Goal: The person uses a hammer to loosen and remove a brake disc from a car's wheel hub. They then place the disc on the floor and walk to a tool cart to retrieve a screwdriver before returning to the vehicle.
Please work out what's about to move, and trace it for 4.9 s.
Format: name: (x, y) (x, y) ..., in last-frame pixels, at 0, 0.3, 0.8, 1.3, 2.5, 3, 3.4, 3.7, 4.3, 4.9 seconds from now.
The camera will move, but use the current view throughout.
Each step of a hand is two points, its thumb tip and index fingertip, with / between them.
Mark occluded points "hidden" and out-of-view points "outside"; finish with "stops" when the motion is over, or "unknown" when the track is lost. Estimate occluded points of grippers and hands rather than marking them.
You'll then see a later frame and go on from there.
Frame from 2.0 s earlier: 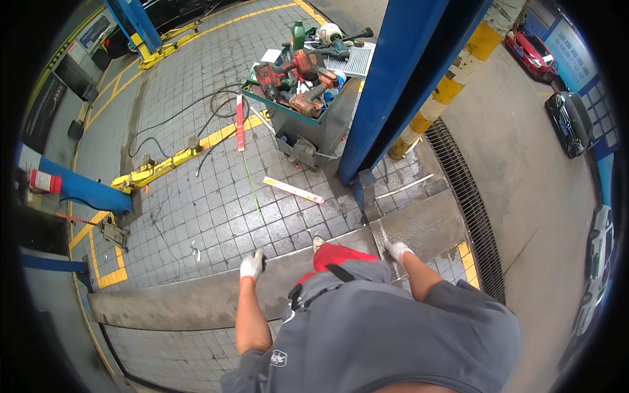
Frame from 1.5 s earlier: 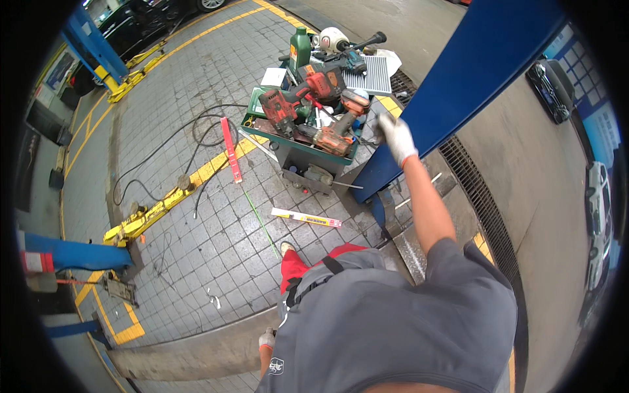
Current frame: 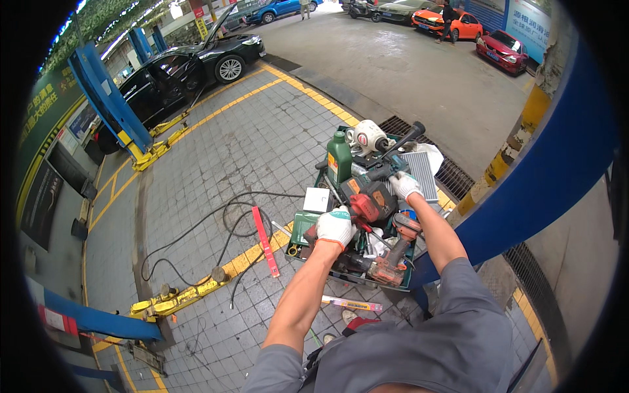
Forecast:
green air blow gun: hidden hidden (412, 157) (382, 280) outside (521, 369) (552, 352) (555, 353) (552, 359) hidden
left hand: (354, 225)/(342, 217) (352, 224)/(338, 218) (356, 228)/(345, 215) (371, 301)/(375, 272) outside (518, 378)/(510, 374) (550, 361)/(543, 359) (554, 360)/(547, 359) (550, 366)/(546, 367) unknown
right hand: (390, 176)/(395, 177) (397, 156)/(402, 157) (431, 131)/(429, 129) (442, 251)/(430, 253) outside outside outside outside unknown

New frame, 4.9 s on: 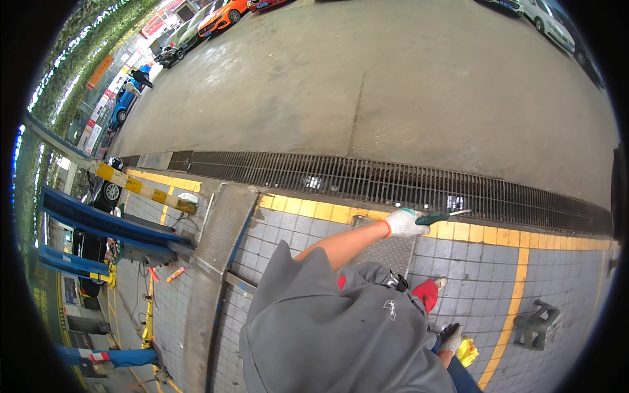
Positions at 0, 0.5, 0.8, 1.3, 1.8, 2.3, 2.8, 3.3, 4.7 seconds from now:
green air blow gun: (433, 218) (541, 243) (582, 239) hidden hidden hidden hidden hidden hidden
left hand: (428, 232)/(423, 224) (543, 253)/(535, 244) (582, 248)/(580, 244) unknown
right hand: (463, 323)/(457, 322) (563, 261)/(558, 261) (595, 262)/(590, 258) unknown

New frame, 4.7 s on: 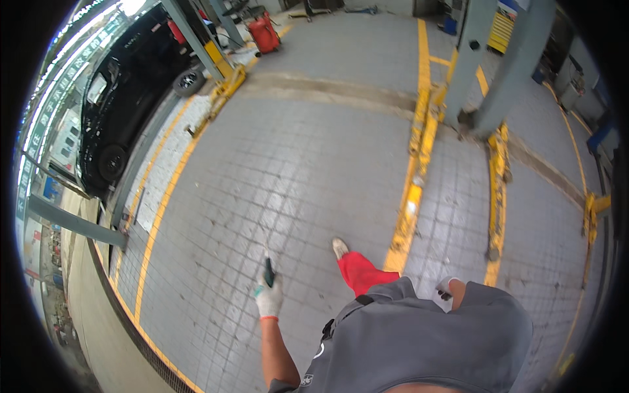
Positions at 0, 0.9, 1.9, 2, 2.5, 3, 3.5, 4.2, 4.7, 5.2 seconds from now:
green air blow gun: (268, 272) (226, 142) (264, 55) (268, 44) (282, 13) (276, 6) (274, 12) (277, 9) hidden hidden
red wheeled oil drain tank with black pan: (263, 33) (263, 33) (263, 33) (263, 33) (263, 33) (263, 33) (264, 34) (273, 31) (285, 25) (292, 18)
left hand: (278, 278)/(268, 276) (230, 142)/(229, 150) (267, 54)/(265, 58) (269, 43)/(267, 47) (283, 12)/(281, 15) (277, 5)/(276, 8) (275, 11)/(274, 14) (278, 7)/(278, 10) (282, 1)/(282, 3) outside
right hand: (437, 289)/(439, 291) (318, 114)/(320, 119) (319, 39)/(319, 41) (324, 38)/(324, 39) (317, 16)/(317, 17) (306, 6)/(307, 8) (297, 6)/(298, 7) (270, 4)/(270, 5) (260, 6)/(261, 7) (249, 10)/(250, 10)

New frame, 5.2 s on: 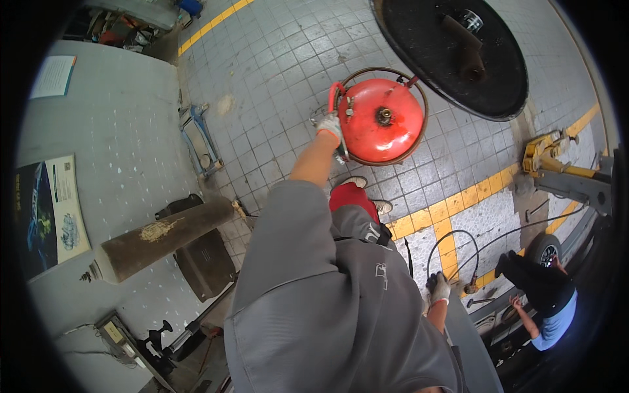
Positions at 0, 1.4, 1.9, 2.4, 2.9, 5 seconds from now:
green air blow gun: hidden (238, 241) (361, 219) (466, 253) (461, 253) (412, 329)
red wheeled oil drain tank with black pan: (381, 120) (266, 171) stops
black air hose with red coupler: (454, 232) (454, 232) (454, 232) (454, 232) (458, 242) (389, 316)
orange pneumatic impact wrench: (471, 288) (471, 288) (471, 288) (471, 288) hidden (455, 301)
left hand: (336, 128)/(334, 120) (233, 236)/(229, 229) (358, 228)/(354, 221) (462, 256)/(464, 245) (461, 252)/(465, 251) (415, 325)/(414, 325)
right hand: (439, 276)/(437, 275) (443, 275)/(441, 276) (436, 318)/(433, 316) (416, 311)/(414, 306) (442, 264)/(441, 258) (436, 274)/(433, 281)

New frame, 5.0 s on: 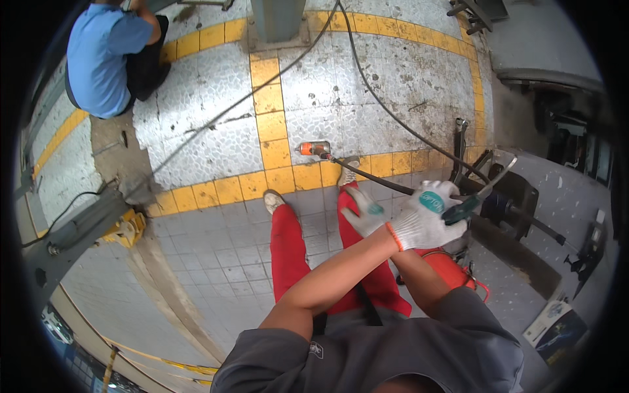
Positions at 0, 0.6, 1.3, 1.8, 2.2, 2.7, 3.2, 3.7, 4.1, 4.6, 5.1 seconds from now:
green air blow gun: (466, 207) (297, 194) (243, 295) (243, 276) (239, 265) (241, 253) (240, 252) (239, 271) (234, 305) outside outside
black air hose with red coupler: (447, 155) (423, 157) (386, 152) (401, 192) (399, 198) (401, 202) (401, 197) (412, 190) (433, 166) outside outside
orange pneumatic impact wrench: (316, 149) (316, 151) (305, 149) (323, 153) (326, 155) stops
left hand: (460, 225)/(456, 207) (317, 197)/(309, 179) (251, 293)/(247, 287) (255, 270)/(249, 266) (251, 250)/(244, 247) (253, 241)/(244, 240) (255, 240)/(243, 240) (249, 276)/(244, 266) (212, 300)/(228, 289) outside outside
right hand: (346, 211)/(351, 188) (331, 163)/(337, 158) (322, 154)/(334, 152) (337, 160)/(340, 161) (336, 157)/(343, 158) (338, 158)/(342, 162) (338, 157)/(342, 160) (351, 168)/(358, 168) (334, 218)/(348, 187) outside outside

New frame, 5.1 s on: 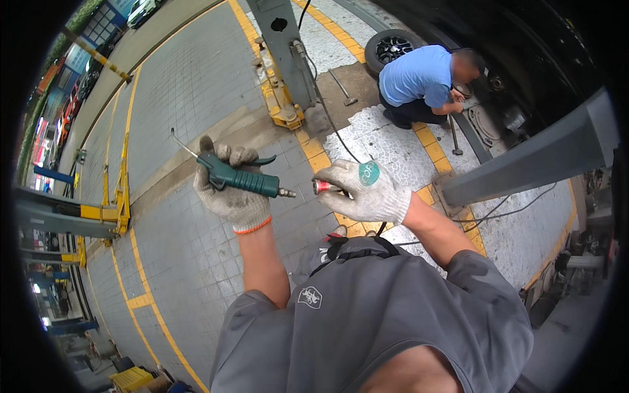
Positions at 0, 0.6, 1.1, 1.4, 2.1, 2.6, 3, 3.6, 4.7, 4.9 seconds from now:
green air blow gun: (234, 176) (201, 190) (173, 246) (174, 243) (447, 154) hidden (613, 213) (591, 203) (511, 349) (500, 353)
black air hose with red coupler: (382, 228) (354, 237) (333, 240) (331, 240) (415, 228) (482, 197) (504, 187) (517, 186) (458, 240) (456, 248)
left hand: (199, 166)/(207, 138) (155, 188)/(164, 153) (135, 261)/(121, 228) (138, 258)/(127, 225) (453, 191)/(454, 95) (361, 194)/(361, 181) (371, 179)/(368, 171) (420, 166)/(416, 162) outside outside
right hand: (324, 198)/(319, 177) (288, 206)/(281, 189) (257, 232)/(244, 214) (253, 232)/(243, 211) (420, 164)/(431, 146) (609, 215)/(603, 216) (600, 195)/(598, 198) (579, 198)/(577, 203) (519, 337)/(513, 331) (506, 338)/(501, 333)

